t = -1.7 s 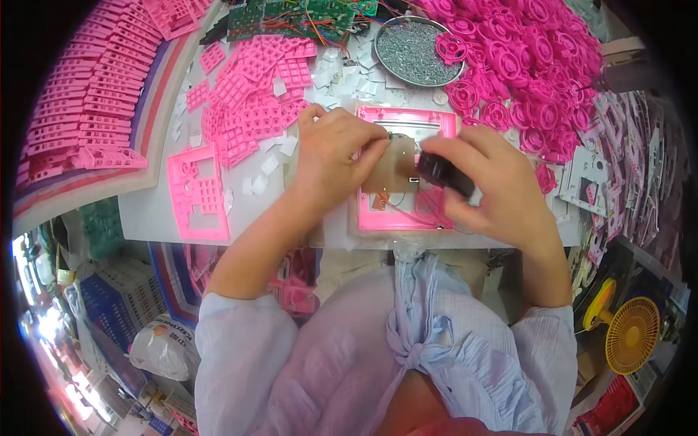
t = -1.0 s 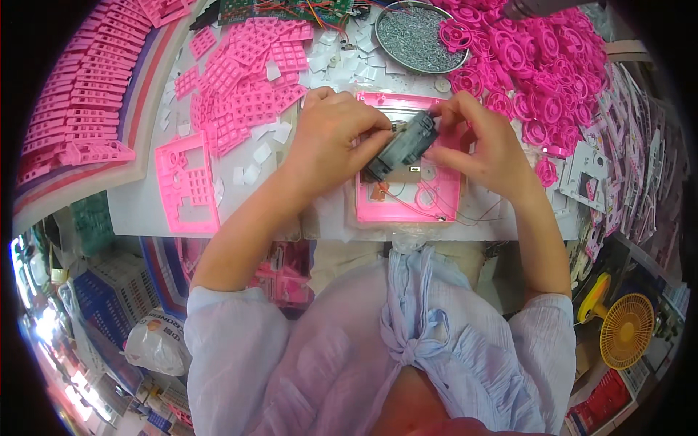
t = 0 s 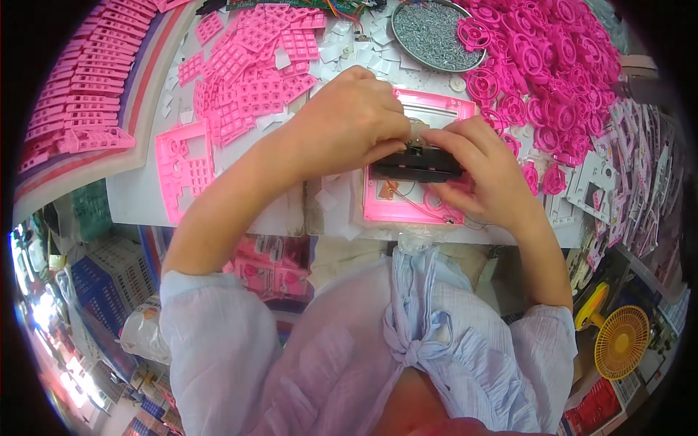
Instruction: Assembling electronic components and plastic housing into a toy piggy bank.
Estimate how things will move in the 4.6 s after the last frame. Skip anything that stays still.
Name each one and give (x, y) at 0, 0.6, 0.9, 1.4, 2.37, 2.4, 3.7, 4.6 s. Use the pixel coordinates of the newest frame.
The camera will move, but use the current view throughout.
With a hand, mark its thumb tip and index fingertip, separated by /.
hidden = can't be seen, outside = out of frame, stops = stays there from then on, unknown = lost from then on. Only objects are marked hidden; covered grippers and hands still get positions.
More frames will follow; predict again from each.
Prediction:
black plastic mechanism: (416, 163) (425, 159) (409, 158) (399, 158) (413, 151) (413, 151) (413, 151) (424, 156)
gray electric screwdriver: hidden hidden hidden (641, 88) (614, 73) (608, 71) (613, 222) (549, 184)
left hand: (393, 145)/(396, 136) (384, 147)/(402, 133) (395, 145)/(399, 130) (399, 140)/(393, 137) (448, 37)/(436, 31) (451, 38)/(440, 33) (430, 161)/(431, 157) (402, 176)/(399, 137)

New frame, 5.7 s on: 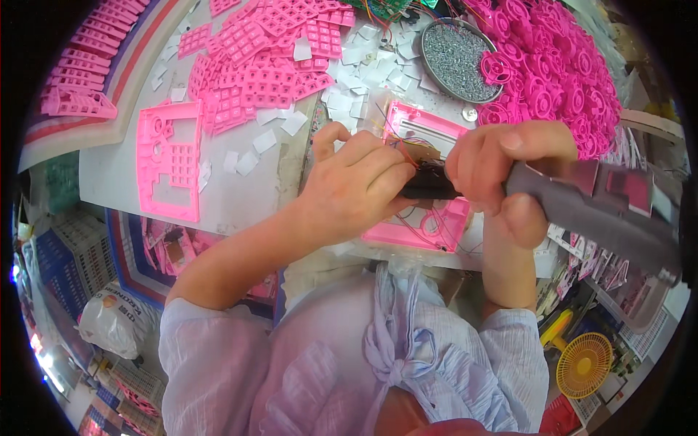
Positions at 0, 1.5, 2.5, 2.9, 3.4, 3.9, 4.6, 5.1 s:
gray electric screwdriver: (578, 207) (587, 232) (585, 236) (579, 254) (620, 209) (626, 81) stops
left hand: (405, 202)/(411, 169) (405, 201)/(412, 166) (407, 201)/(417, 167) (409, 202)/(422, 166) (410, 199)/(417, 167) (412, 159)/(416, 150) (406, 154)/(414, 146) (405, 146)/(414, 142)
right hand: (505, 210)/(502, 129) (503, 206)/(519, 155) (500, 228)/(514, 165) (480, 230)/(496, 189) (620, 236)/(632, 139) (441, 201)/(455, 157) (436, 190)/(452, 150) (431, 191)/(446, 156)

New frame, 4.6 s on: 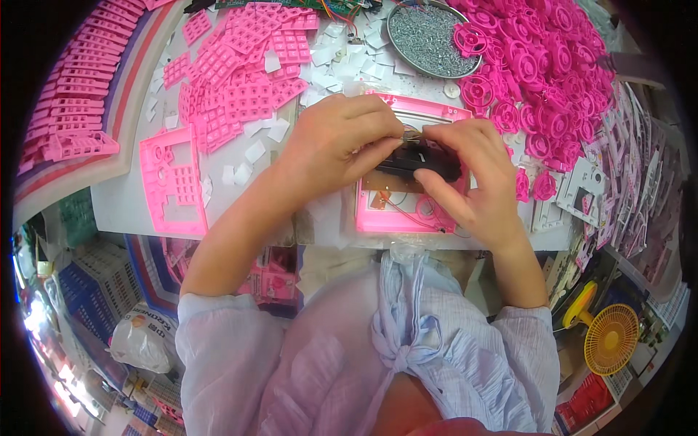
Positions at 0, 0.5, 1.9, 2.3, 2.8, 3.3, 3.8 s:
black plastic mechanism: (418, 160) (413, 160) (408, 160) (397, 163) (402, 166) (413, 157) (413, 157)
left hand: (387, 142)/(392, 134) (385, 135)/(392, 129) (387, 145)/(387, 139) (388, 151)/(387, 142) (397, 142)/(389, 133) (464, 23)/outside unknown
right hand: (422, 173)/(430, 130) (418, 175)/(426, 138) (422, 175)/(418, 140) (426, 183)/(415, 152) (447, 176)/(438, 134) unknown

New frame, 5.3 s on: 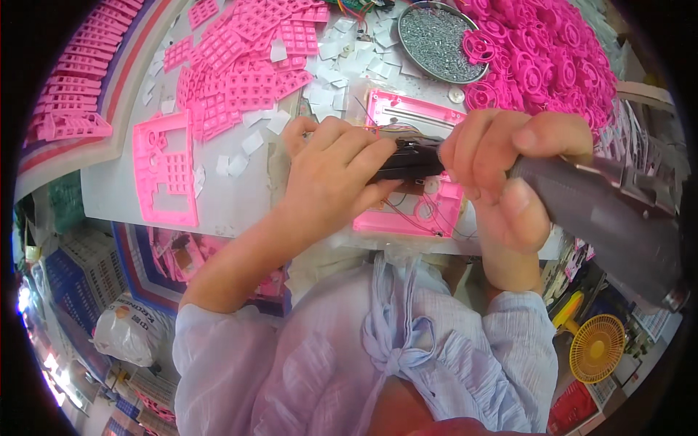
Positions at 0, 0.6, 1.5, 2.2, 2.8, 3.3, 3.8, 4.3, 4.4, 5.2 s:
black plastic mechanism: (409, 161) (416, 163) (429, 111) (421, 121) (410, 123) (406, 125) (406, 125) (424, 130) (424, 131) (175, 240)
pink housing with circuit board: (412, 172) (412, 172) (412, 172) (412, 172) (412, 172) (412, 172) (412, 172) (412, 172) (412, 172) (212, 274)
gray electric screwdriver: (583, 207) (574, 222) hidden (618, 96) (618, 96) (597, 58) (629, 215) (616, 169) (609, 145) hidden
left hand: (389, 184)/(393, 146) (396, 188)/(398, 153) (394, 181)/(385, 109) (393, 175)/(401, 113) (414, 85)/(404, 69) (433, 41)/(419, 28) (437, 156)/(438, 152) (433, 143)/(437, 119) (423, 144)/(427, 122) (185, 272)/(179, 234)
right hand: (513, 190)/(527, 118) (458, 203)/(479, 145) (440, 103)/(441, 98) (438, 145)/(432, 98) (461, 153)/(461, 107) unknown

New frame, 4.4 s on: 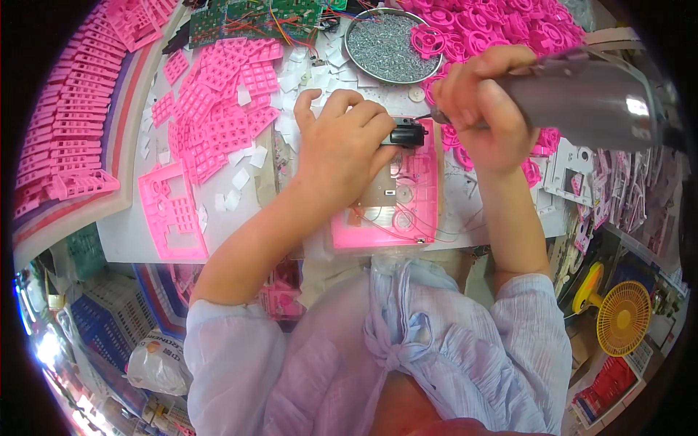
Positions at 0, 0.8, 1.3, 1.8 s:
black plastic mechanism: (401, 134) (189, 272) hidden hidden
pink housing with circuit board: (387, 183) (222, 296) hidden hidden
gray electric screwdriver: (567, 100) hidden hidden (577, 41)
magenta plastic ring piece: hidden (461, 120) (406, 188) (404, 192)
left hand: (392, 148)/(389, 127) (198, 297)/(188, 265) (374, 249)/(383, 213) (340, 198)/(351, 158)
right hand: (487, 94)/(483, 67) (461, 113)/(460, 104) (419, 180)/(429, 173) (420, 185)/(421, 166)

